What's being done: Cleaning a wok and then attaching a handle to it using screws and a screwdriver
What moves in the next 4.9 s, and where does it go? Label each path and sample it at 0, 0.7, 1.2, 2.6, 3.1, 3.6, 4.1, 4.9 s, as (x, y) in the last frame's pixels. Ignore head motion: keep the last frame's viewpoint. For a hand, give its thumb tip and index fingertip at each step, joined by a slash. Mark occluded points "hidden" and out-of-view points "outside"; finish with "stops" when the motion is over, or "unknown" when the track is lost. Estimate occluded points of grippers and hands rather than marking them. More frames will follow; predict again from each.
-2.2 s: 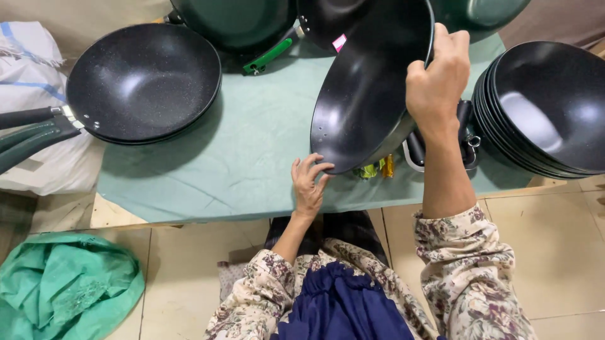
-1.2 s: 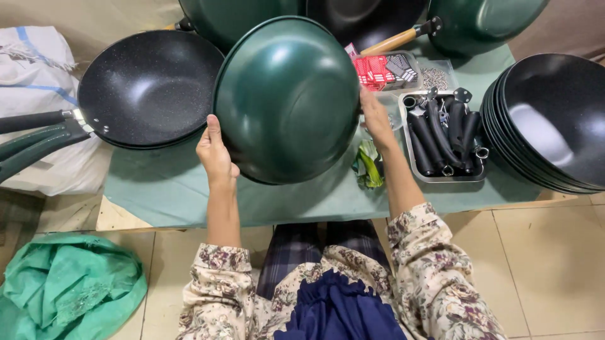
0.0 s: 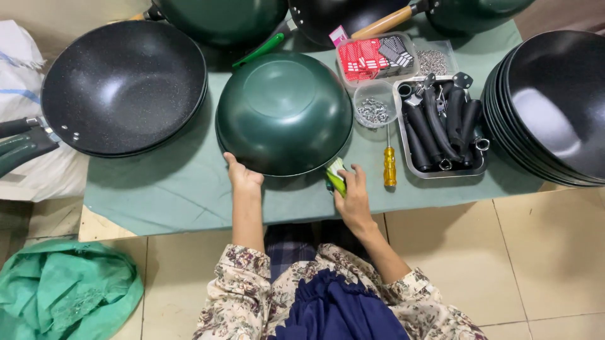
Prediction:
small yellow-green cloth: (336, 176) (289, 183) (289, 181) (304, 184) stops
black wok handle with metal bracket: (437, 121) (437, 121) (437, 121) (437, 119) (324, 107) (297, 103) stops
left hand: (225, 147)/(242, 147) (222, 149)/(238, 150) (225, 150)/(228, 151) (428, 155)/(429, 142) (330, 154)/(324, 137) (299, 153)/(295, 136) (303, 140)/(305, 127) (366, 91)/(363, 94)
right hand: (338, 188)/(340, 172) (293, 180)/(303, 179) (296, 183)/(298, 176) (445, 160)/(445, 152) (357, 152)/(343, 142) (311, 148)/(303, 141) (345, 136)/(342, 124) (373, 98)/(374, 99)

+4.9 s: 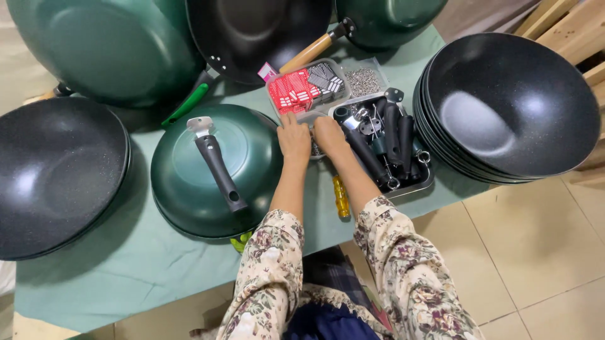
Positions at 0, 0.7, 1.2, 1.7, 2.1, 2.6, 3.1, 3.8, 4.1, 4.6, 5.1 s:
green wok with black interior: (219, 170) (219, 170) (219, 170) (219, 170) (219, 170) (219, 170) (219, 170) (219, 170) (217, 175) (204, 172) (196, 178)
black wok handle with metal bracket: (216, 166) (216, 166) (216, 166) (216, 166) (221, 170) (215, 165) (219, 166) (217, 167) (234, 177) (278, 231) (265, 269)
small metal screw: hidden hidden hidden (285, 162) (276, 182) (266, 205) (255, 228) hidden hidden hidden hidden
left hand: (304, 127)/(303, 129) (300, 123)/(300, 126) (308, 131)/(310, 122) (271, 176)/(267, 169) (216, 208)/(212, 201) (223, 236)/(224, 230) (244, 239)/(238, 237) (234, 232)/(232, 228) (243, 232)/(223, 230) (240, 225)/(215, 220) (219, 216)/(237, 212)
right hand: (315, 131)/(316, 131) (309, 130)/(310, 134) (312, 130)/(310, 128) (292, 162)/(284, 157) (241, 167)/(252, 175) (218, 183)/(231, 195) (255, 207)/(243, 217) (216, 195)/(235, 216) (233, 212)/(240, 220) (292, 276)/(286, 261) (281, 313)/(272, 299)

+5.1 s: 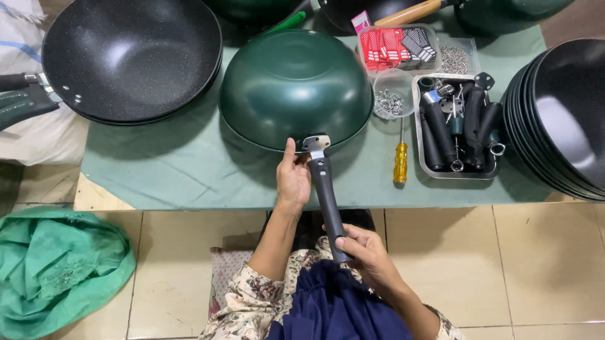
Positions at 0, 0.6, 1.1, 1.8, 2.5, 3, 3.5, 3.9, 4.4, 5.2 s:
small metal screw: hidden hidden hidden hidden hidden hidden hidden (361, 193) (354, 166) hidden
left hand: (290, 141)/(305, 144) (301, 141)/(310, 148) (297, 139)/(305, 144) (305, 141)/(315, 150) (306, 141)/(310, 155) (306, 139)/(317, 147) (304, 138)/(317, 150) (309, 142)/(311, 157) (310, 138)/(312, 156) (305, 136)/(308, 153)
right hand: (336, 241)/(325, 230) (331, 236)/(319, 228) (334, 235)/(318, 226) (330, 234)/(316, 226) (331, 236)/(321, 232) (327, 237)/(318, 237) (326, 233)/(315, 232) (366, 181)/(352, 173) (357, 174)/(354, 159) (317, 140)/(324, 133)

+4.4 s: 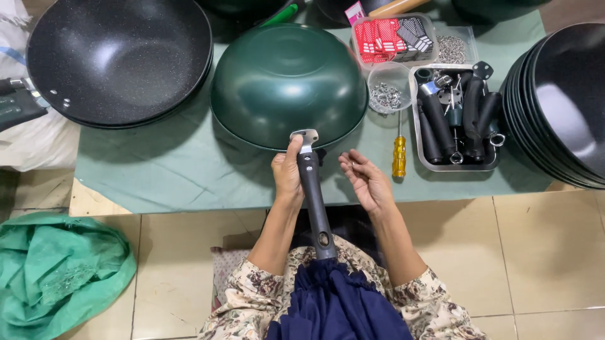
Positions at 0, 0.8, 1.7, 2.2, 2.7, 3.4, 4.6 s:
small metal screw: (351, 161) hidden hidden hidden hidden hidden (330, 94)
left hand: (304, 134)/(306, 152) (299, 132)/(302, 149) (293, 129)/(288, 131) (293, 129)/(289, 134) (294, 135)/(293, 147) (298, 130)/(296, 149) (301, 126)/(298, 145)
right hand: (354, 169)/(351, 153) (312, 135)/(318, 128) (328, 130)/(324, 128) (351, 137)/(345, 139) (308, 116)/(298, 122) (324, 136)/(324, 143) (330, 98)/(321, 83)

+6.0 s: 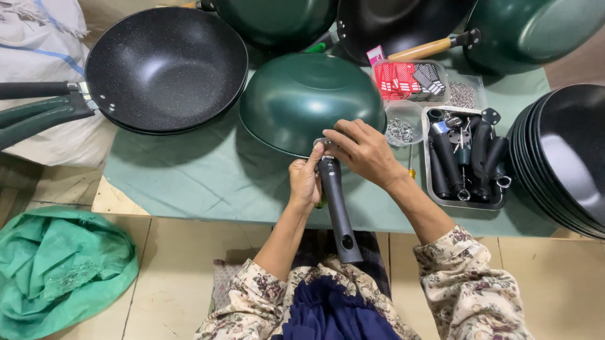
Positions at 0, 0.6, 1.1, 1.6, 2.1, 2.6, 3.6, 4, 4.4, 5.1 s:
green wok with black interior: (312, 106) (313, 105) (311, 106) (313, 106) (313, 106) (312, 108) (310, 117) (309, 120) (304, 117) (304, 117)
black wok handle with metal bracket: (337, 202) (337, 203) (335, 203) (335, 204) (335, 205) (333, 205) (325, 220) (320, 223) stops
left hand: (323, 146)/(325, 155) (322, 148)/(326, 155) (320, 149)/(324, 158) (321, 151)/(324, 158) (322, 148)/(326, 156) (321, 149)/(324, 160) (317, 168)/(318, 174) (311, 175)/(308, 177) (304, 188)/(290, 175) (395, 121)/(397, 120)
right hand: (325, 144)/(324, 134) (332, 142)/(329, 141) (335, 145)/(340, 145) (357, 142)/(346, 153) (328, 143)/(326, 146) (326, 144)/(332, 145) (320, 167)/(323, 166) (317, 172)/(320, 171) (316, 176)/(317, 174) (411, 122)/(408, 120)

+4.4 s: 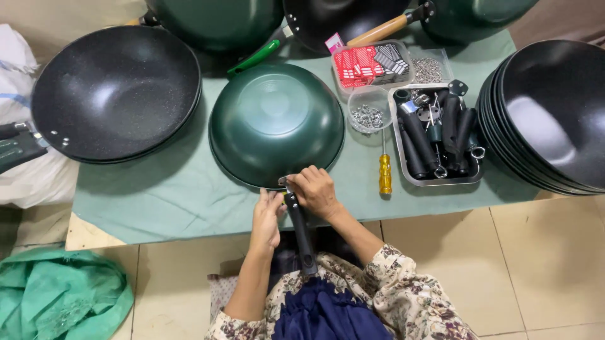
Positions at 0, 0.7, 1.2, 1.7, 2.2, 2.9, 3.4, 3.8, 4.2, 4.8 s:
green wok with black interior: (276, 126) (276, 126) (276, 126) (276, 126) (276, 126) (276, 126) (276, 126) (276, 126) (276, 126) (268, 115)
black wok handle with metal bracket: (300, 229) (300, 231) (300, 231) (300, 231) (300, 231) (300, 231) (300, 231) (300, 231) (300, 231) (291, 220)
small metal screw: hidden hidden hidden hidden hidden (371, 95) (335, 139) (332, 165) (327, 171) (324, 175)
left hand: (282, 194)/(266, 182) (363, 112)/(364, 110) (354, 99)/(352, 100) (354, 98)/(351, 99) (359, 98)/(352, 97) (364, 100)/(363, 95) (331, 155)/(330, 148) (262, 187)/(262, 185) (267, 187)/(269, 189) (264, 179)/(261, 178)
right hand: (288, 181)/(289, 178) (380, 109)/(376, 108) (365, 115)/(368, 113) (363, 116)/(366, 113) (363, 117)/(366, 113) (372, 95)/(376, 93) (337, 141)/(336, 144) (335, 164)/(334, 166) (329, 171)/(330, 174) (326, 178)/(325, 173)

